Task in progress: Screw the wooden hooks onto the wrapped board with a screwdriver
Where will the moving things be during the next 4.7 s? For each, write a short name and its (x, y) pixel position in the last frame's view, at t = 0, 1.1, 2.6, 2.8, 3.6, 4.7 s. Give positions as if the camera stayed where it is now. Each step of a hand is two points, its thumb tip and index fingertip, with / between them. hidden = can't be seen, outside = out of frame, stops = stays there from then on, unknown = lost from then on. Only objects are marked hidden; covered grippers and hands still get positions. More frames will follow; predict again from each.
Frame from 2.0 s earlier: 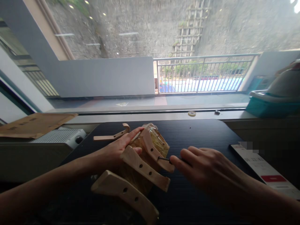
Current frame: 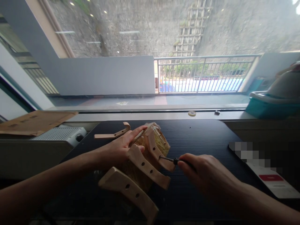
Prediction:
black-handled screwdriver: (177, 162) (169, 160) (194, 145) (197, 144) (198, 147) (160, 148)
wrapped board with wooden hooks: (142, 168) (140, 168) hidden (153, 142) (155, 141) (160, 161)
right hand: (181, 165)/(180, 169) (185, 168)/(172, 166) (196, 148)/(190, 147) (199, 147)/(194, 148) (202, 150)/(195, 149) (164, 150)/(167, 150)

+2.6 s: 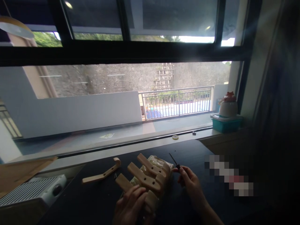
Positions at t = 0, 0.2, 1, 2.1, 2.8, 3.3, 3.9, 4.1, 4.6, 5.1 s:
black-handled screwdriver: (178, 166) (180, 165) (181, 167) (150, 174) (170, 162) (171, 164) (169, 154) (169, 149) (168, 143) (169, 152)
wrapped board with wooden hooks: hidden (145, 171) (146, 171) (152, 188) (154, 187) (155, 188) (155, 187) (156, 188) (156, 185) (159, 182)
right hand: (179, 168)/(176, 169) (181, 167)/(179, 169) (183, 169)/(180, 170) (154, 175)/(155, 174) (164, 166)/(167, 173) (168, 163)/(169, 171) (165, 158)/(166, 163) (166, 152)/(169, 157) (166, 147)/(166, 152) (169, 154)/(169, 153)

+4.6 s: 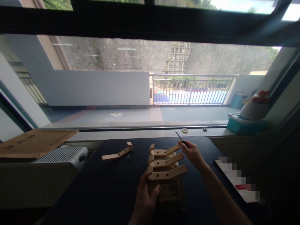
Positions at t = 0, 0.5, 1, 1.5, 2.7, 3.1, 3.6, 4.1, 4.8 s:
black-handled screwdriver: (182, 141) (183, 149) (154, 153) (149, 152) (147, 152) (148, 152) (151, 151) (150, 150) (149, 152)
left hand: (157, 183)/(152, 168) (154, 193)/(151, 175) (148, 163)/(147, 159) (148, 164)/(147, 159) (148, 164)/(147, 160) (147, 165)/(147, 160) (147, 166)/(146, 159) (148, 166)/(149, 162) (149, 165)/(149, 163)
right hand: (180, 144)/(178, 147) (184, 152)/(181, 149) (159, 149)/(158, 154) (153, 149)/(151, 153) (147, 149)/(148, 150) (146, 148)/(149, 148) (149, 145)/(155, 148) (151, 147)/(152, 149) (151, 150)/(151, 153)

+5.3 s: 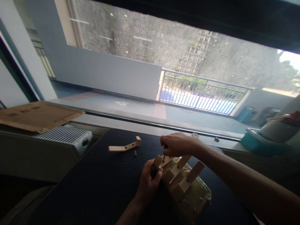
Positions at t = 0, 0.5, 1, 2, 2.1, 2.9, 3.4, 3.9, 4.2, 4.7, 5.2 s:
right hand: (165, 150)/(164, 149) (165, 150)/(165, 150) (161, 146)/(166, 147) (166, 150)/(165, 148) (162, 148)/(165, 148) (166, 148)/(165, 148) (165, 144)/(169, 147) (164, 148)/(167, 148) (167, 148)/(166, 148) (170, 151)/(167, 151) (169, 154)/(167, 152)

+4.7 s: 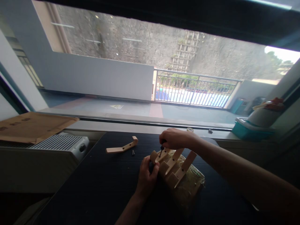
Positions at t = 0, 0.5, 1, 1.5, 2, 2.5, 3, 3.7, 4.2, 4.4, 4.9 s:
black-handled screwdriver: (162, 148) (161, 150) (160, 150) (163, 149) (201, 154) (195, 150) (204, 164) (213, 189) (202, 207) (202, 207) (218, 199)
wrapped board with wooden hooks: (180, 175) (179, 175) (180, 175) (179, 176) (175, 177) (184, 172) (190, 174) stops
wooden hook: (123, 148) (123, 148) (123, 148) (123, 148) (123, 148) (123, 148) (124, 149) (155, 183) (173, 193) (176, 194) (187, 207)
left hand: (157, 164)/(156, 160) (157, 164)/(156, 160) (157, 164)/(156, 161) (157, 164)/(156, 160) (152, 159)/(149, 151) (165, 167)/(157, 154) (124, 148)/(122, 144) (158, 181)/(158, 183) (179, 192)/(173, 186) (180, 195)/(173, 188) (173, 216)/(168, 203)
right hand: (164, 146)/(162, 147) (163, 149)/(161, 148) (160, 148)/(161, 147) (162, 145)/(167, 147) (208, 156)/(198, 154) (198, 160)/(191, 157) (206, 169)/(201, 167) (207, 191)/(204, 193) (198, 219)/(189, 198) (195, 218)/(189, 203) (209, 206)/(205, 204)

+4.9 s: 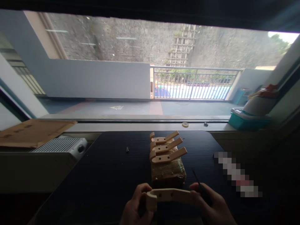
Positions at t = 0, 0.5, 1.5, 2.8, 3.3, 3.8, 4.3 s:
black-handled screwdriver: (201, 187) (197, 163) (206, 190) (199, 178) (199, 177) (196, 173) (195, 172)
wooden hook: (171, 195) (170, 172) (171, 195) (169, 184) stops
left hand: (155, 204)/(153, 193) (154, 178)/(153, 171) (149, 209)/(153, 191) (148, 194)/(150, 179) (149, 193)/(151, 179) (137, 178)/(139, 171) (124, 153)/(126, 147)
right hand: (191, 193)/(189, 192) (188, 162)/(187, 165) (193, 188)/(191, 189) (186, 174)/(186, 176) (185, 174)/(186, 178) stops

